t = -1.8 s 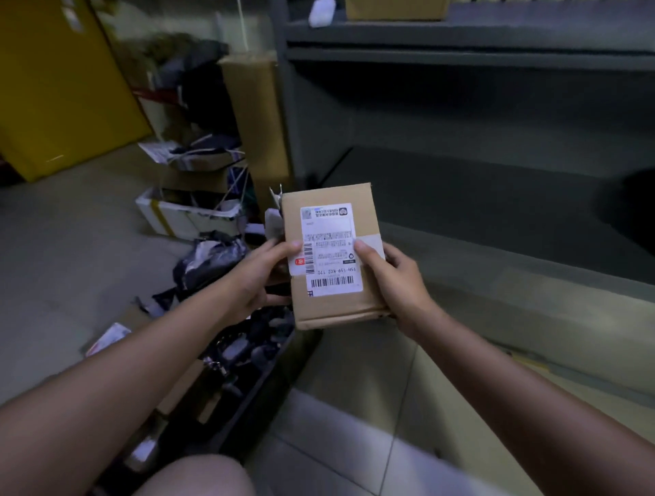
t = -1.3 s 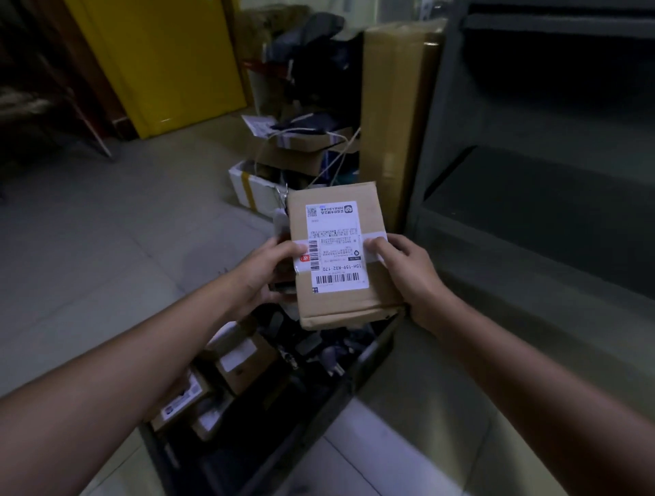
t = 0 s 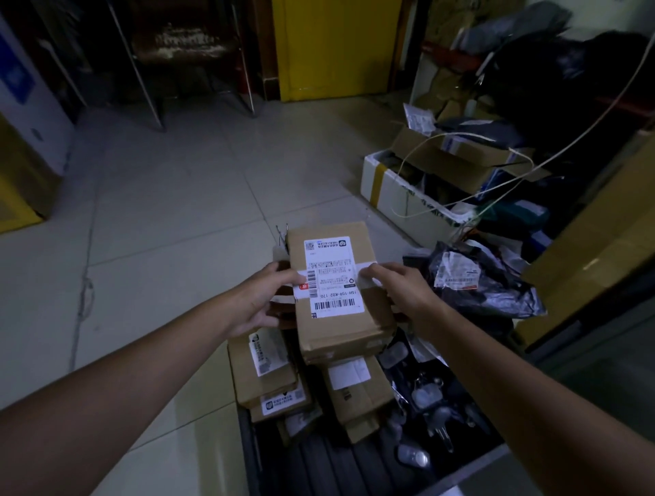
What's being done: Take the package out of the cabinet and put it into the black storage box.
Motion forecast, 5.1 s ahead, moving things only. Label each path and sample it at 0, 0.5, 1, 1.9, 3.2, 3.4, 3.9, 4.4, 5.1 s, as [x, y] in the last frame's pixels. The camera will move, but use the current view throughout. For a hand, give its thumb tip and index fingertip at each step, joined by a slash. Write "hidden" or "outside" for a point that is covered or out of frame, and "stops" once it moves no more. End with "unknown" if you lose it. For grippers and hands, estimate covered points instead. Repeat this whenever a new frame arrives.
large cardboard parcel with white label: [338, 289] [342, 291] [341, 290] [341, 304] hidden hidden hidden hidden hidden
left hand: [305, 279]/[304, 271] [315, 283]/[311, 277] [314, 280]/[309, 278] [326, 249]/[315, 247] unknown
right hand: [364, 268]/[363, 271] [367, 265]/[367, 270] [367, 269]/[366, 276] [415, 255]/[430, 270] unknown

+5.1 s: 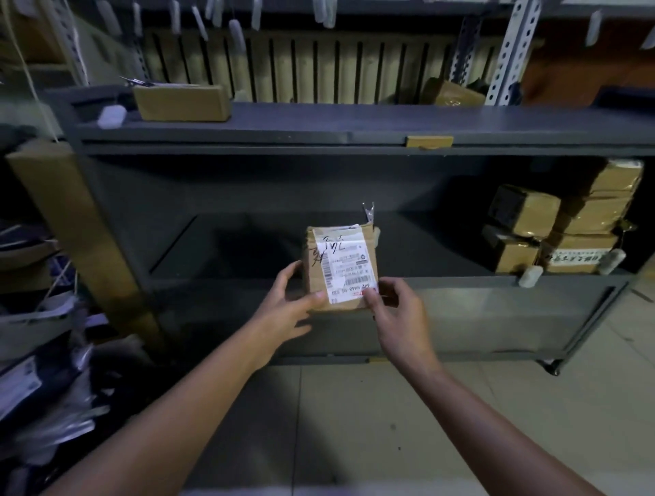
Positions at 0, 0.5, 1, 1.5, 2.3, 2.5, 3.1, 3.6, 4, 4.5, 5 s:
cardboard parcel with red logo and handwriting: [343, 267] [321, 276] [334, 319] [332, 272] [315, 303] [311, 316] [312, 314] [310, 301] [323, 298] [312, 326] [289, 284]
left hand: [332, 296]/[304, 260] [310, 303]/[284, 264] [319, 337]/[327, 289] [313, 302]/[286, 271] [300, 286]/[313, 302] [277, 281]/[304, 304] [303, 321]/[295, 296] [289, 285]/[297, 291] [296, 324]/[282, 283] [308, 344]/[293, 292] [275, 295]/[279, 292]
right hand: [367, 288]/[370, 282] [341, 296]/[353, 269] [348, 334]/[340, 266] [347, 292]/[363, 262] [352, 342]/[339, 272] [341, 355]/[337, 280] [332, 294]/[340, 306] [302, 362]/[327, 277] [321, 328]/[347, 274] [319, 317]/[333, 274] [321, 302]/[328, 296]

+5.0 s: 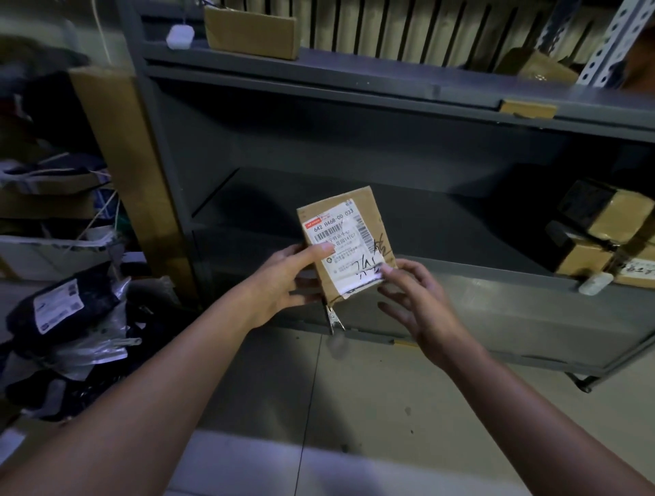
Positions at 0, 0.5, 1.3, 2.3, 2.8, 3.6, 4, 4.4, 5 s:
cardboard parcel with red logo and handwriting: [346, 245] [285, 235] outside outside outside outside outside hidden hidden
left hand: [332, 252]/[331, 252] [266, 230]/[260, 227] outside outside outside outside outside [234, 216]/[234, 211] [490, 234]/[482, 230]
right hand: [379, 269]/[384, 265] [306, 238]/[315, 236] outside outside outside outside [5, 231]/[28, 243] [276, 208]/[283, 212] [569, 239]/[571, 249]

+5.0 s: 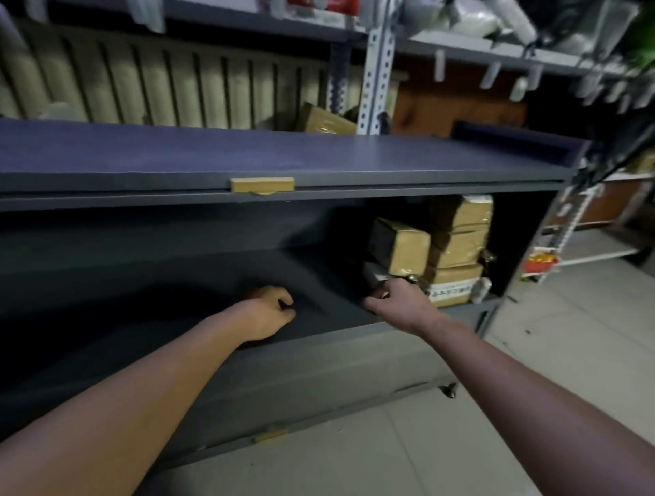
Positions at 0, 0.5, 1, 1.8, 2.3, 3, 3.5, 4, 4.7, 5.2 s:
taped cardboard parcel with scribbled label: [400, 246] [400, 246] [401, 246] [273, 284] [98, 384] [72, 438] [97, 449] [75, 442] [85, 424] [74, 419]
left hand: [295, 309]/[292, 302] [383, 261]/[377, 251] [379, 256]/[373, 241] [287, 270]/[272, 285] [85, 385]/[79, 369] outside/[23, 404] outside/[52, 394] [24, 439]/[58, 434] outside/[28, 413] [60, 483]/[23, 396]
right hand: [363, 300]/[371, 306] [436, 277]/[443, 284] [407, 254]/[416, 253] [310, 298]/[296, 296] [171, 398]/[146, 392] [79, 444]/[114, 393] [117, 398]/[115, 413] [159, 407]/[135, 411] [94, 436]/[134, 384] [87, 439]/[119, 401]

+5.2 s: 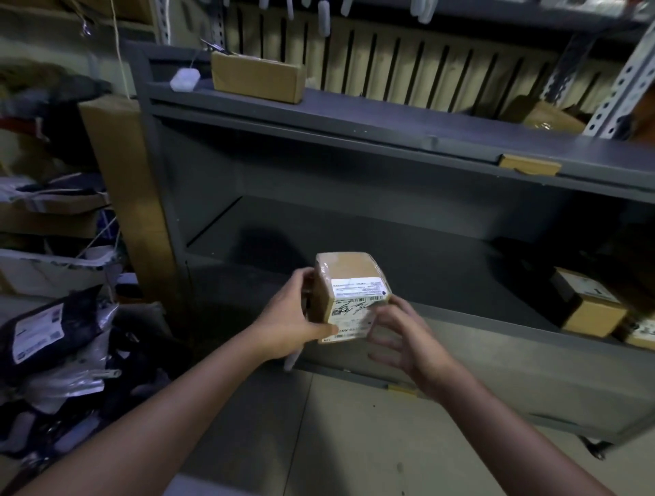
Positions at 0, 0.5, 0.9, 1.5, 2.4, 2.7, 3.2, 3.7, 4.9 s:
taped cardboard parcel with scribbled label: [350, 296] [337, 309] [354, 290] [329, 301] outside outside hidden outside outside
left hand: [339, 331]/[321, 270] [302, 323]/[331, 274] [312, 316]/[293, 274] [311, 281]/[311, 279] outside unknown
right hand: [370, 309]/[368, 297] [333, 371]/[352, 290] [349, 325]/[387, 276] [344, 315]/[349, 309] outside outside outside outside outside

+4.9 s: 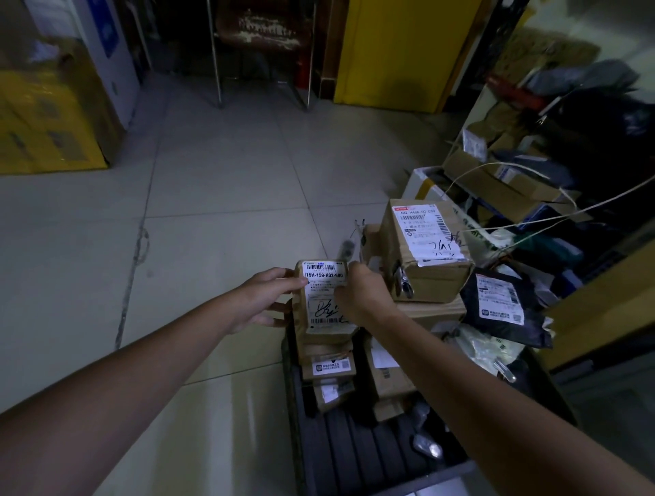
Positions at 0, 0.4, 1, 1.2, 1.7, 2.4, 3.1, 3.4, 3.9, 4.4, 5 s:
left hand: [307, 281]/[304, 283] [294, 247]/[281, 235] outside outside unknown
right hand: [344, 286]/[346, 267] [330, 249]/[334, 258] outside unknown

